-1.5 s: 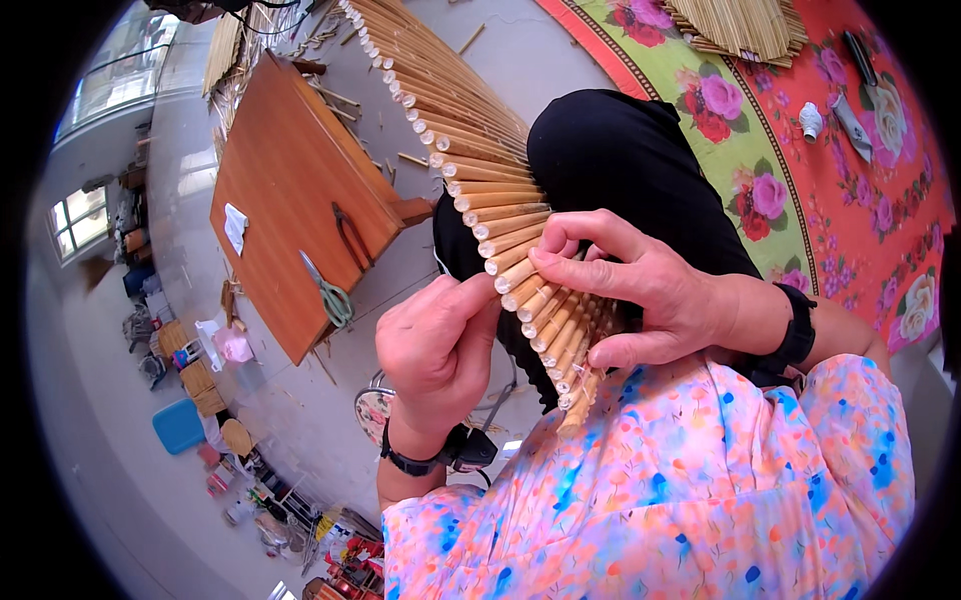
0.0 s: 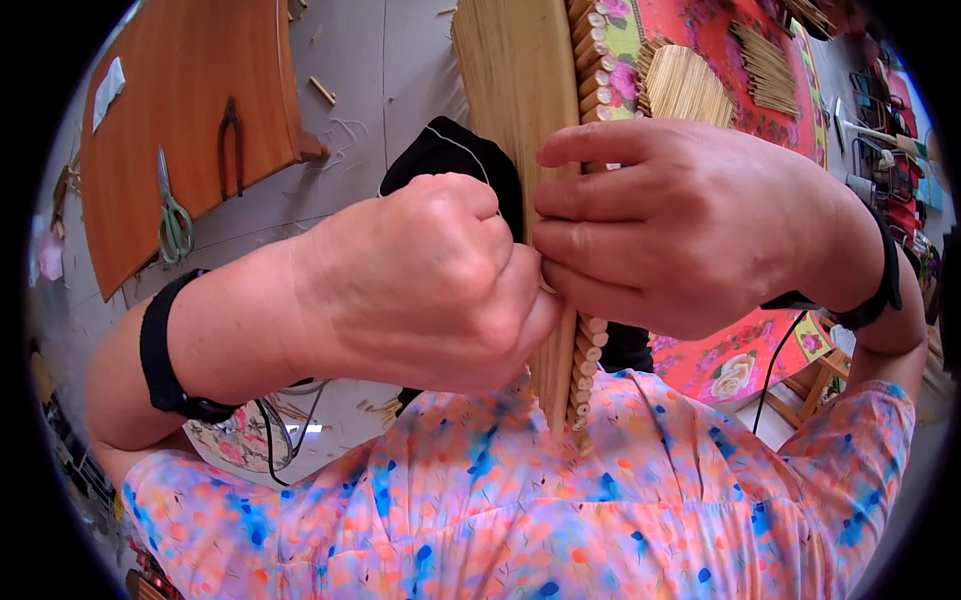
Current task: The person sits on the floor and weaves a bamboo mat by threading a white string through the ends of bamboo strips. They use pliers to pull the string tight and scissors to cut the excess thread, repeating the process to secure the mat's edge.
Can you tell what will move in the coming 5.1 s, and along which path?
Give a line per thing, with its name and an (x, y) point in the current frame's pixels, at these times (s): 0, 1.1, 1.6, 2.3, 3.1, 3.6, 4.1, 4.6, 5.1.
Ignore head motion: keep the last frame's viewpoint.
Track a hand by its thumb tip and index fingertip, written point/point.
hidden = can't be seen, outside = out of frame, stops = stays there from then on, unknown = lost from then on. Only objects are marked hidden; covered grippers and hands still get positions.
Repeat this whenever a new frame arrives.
fan-shaped bamboo mat: (533, 105) (487, 142) (487, 142) (563, 165) (563, 168) (566, 168) (555, 153) (537, 143) (510, 149)
white string: (458, 147) (392, 188) (435, 199) (481, 213) (483, 214) (484, 216) (490, 212) (509, 197) (436, 233)
metal sewing needle: hidden (712, 227) (660, 251) (605, 274) (604, 281) (600, 283) (597, 274) (534, 278) (517, 275)
left hand: (445, 303)/(455, 298) (545, 285)/(519, 285) (586, 258)/(597, 243) (526, 309)/(537, 293) (524, 316)/(537, 299) (520, 322)/(532, 303) (531, 304)/(541, 292) (493, 306)/(512, 289) (478, 295)/(499, 283)
right hand: (612, 272)/(606, 253) (693, 285)/(642, 221) (673, 242)/(678, 215) (658, 339)/(642, 258) (646, 359)/(638, 261) (646, 366)/(642, 265) (630, 347)/(606, 278) (591, 347)/(592, 254) (581, 333)/(587, 264)

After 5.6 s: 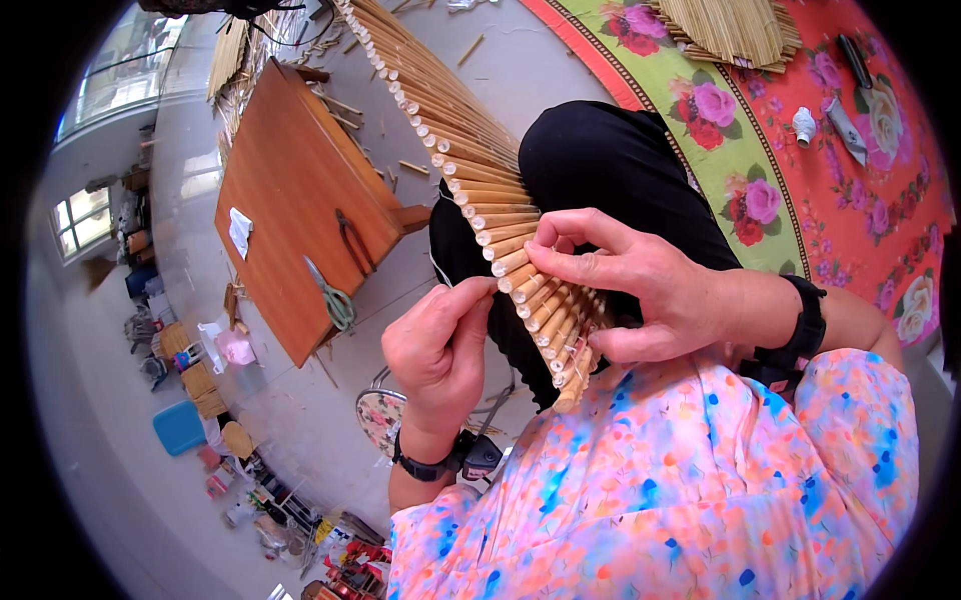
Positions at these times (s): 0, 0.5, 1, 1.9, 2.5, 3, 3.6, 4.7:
fan-shaped bamboo mat: (480, 180) (475, 174) (473, 178) (469, 166) (449, 198) (357, 208) (451, 263) (518, 33)
white string: (440, 270) hidden hidden hidden (426, 305) hidden hidden (459, 358)
left hand: (486, 295)/(489, 284) (483, 290)/(482, 276) (482, 290)/(481, 284) (466, 276)/(431, 239) (399, 180)/(392, 134) (326, 369)/(278, 335) (418, 316)/(383, 259) (702, 382)/(724, 311)
right hand: (598, 328)/(531, 256) (595, 335)/(535, 246) (598, 367)/(529, 254) (587, 378)/(522, 258) (570, 355)/(501, 286) (600, 338)/(598, 221) (682, 266)/(634, 242) outside

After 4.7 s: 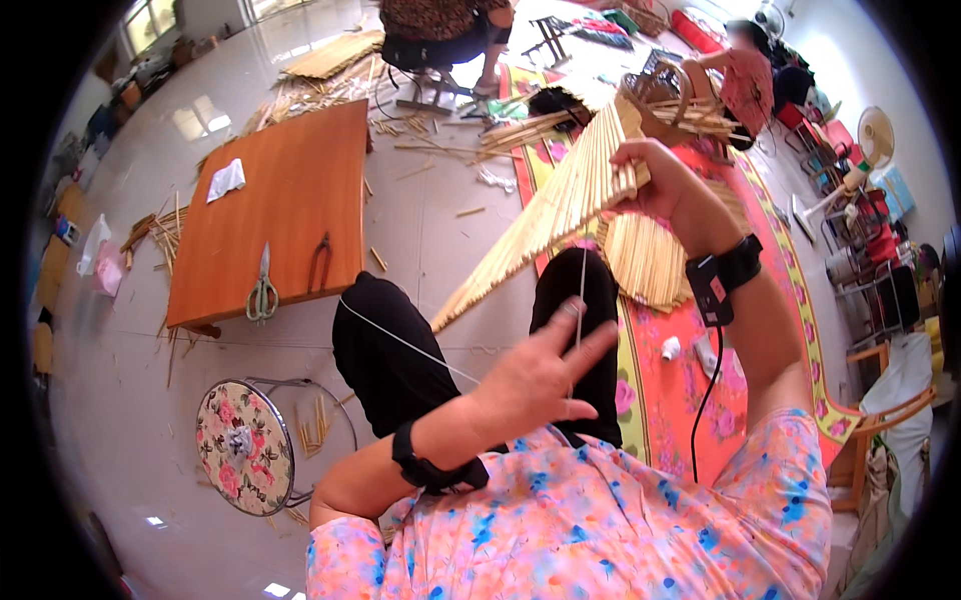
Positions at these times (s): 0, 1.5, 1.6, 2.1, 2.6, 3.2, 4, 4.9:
fan-shaped bamboo mat: (571, 195) (480, 212) (480, 212) (480, 212) (480, 212) (503, 210) (517, 224) (527, 221)
white string: (413, 345) (483, 320) (533, 243) (513, 299) (515, 269) (575, 227) (563, 270) (544, 343)
left hand: (585, 412)/(612, 327) (590, 382)/(625, 341) (570, 373)/(605, 321) (413, 243)/(403, 251) (404, 231)/(388, 255) (425, 192)/(419, 200) (454, 355)/(435, 351) (427, 222)/(383, 186)
right hand: (611, 154)/(599, 162) (560, 272)/(550, 287) (588, 267)/(580, 286) (593, 247)/(591, 272) (629, 209)/(637, 240) (672, 201)/(679, 231) (675, 113)/(669, 136) (656, 107)/(673, 132)

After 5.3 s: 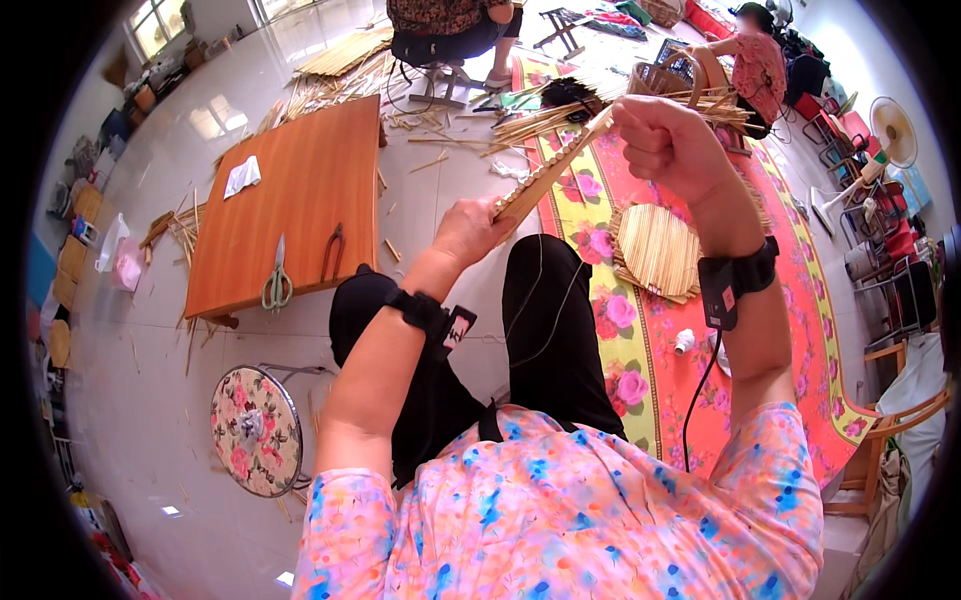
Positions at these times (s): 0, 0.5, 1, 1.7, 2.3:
fan-shaped bamboo mat: (541, 180) (472, 202) (491, 162) (456, 149) (476, 151)
white string: (548, 322) (685, 165) hidden hidden hidden
dark red pliers: (333, 249) (333, 249) (333, 249) (341, 249) (512, 216)
left hand: (515, 223)/(502, 198) (484, 226)/(466, 224) (544, 263)/(509, 227) (352, 262)/(349, 263) (523, 268)/(511, 269)
right hand: (627, 101)/(649, 126) (772, 127)/(794, 120) (525, 130)/(547, 149) (519, 166)/(529, 173) (565, 162)/(573, 190)

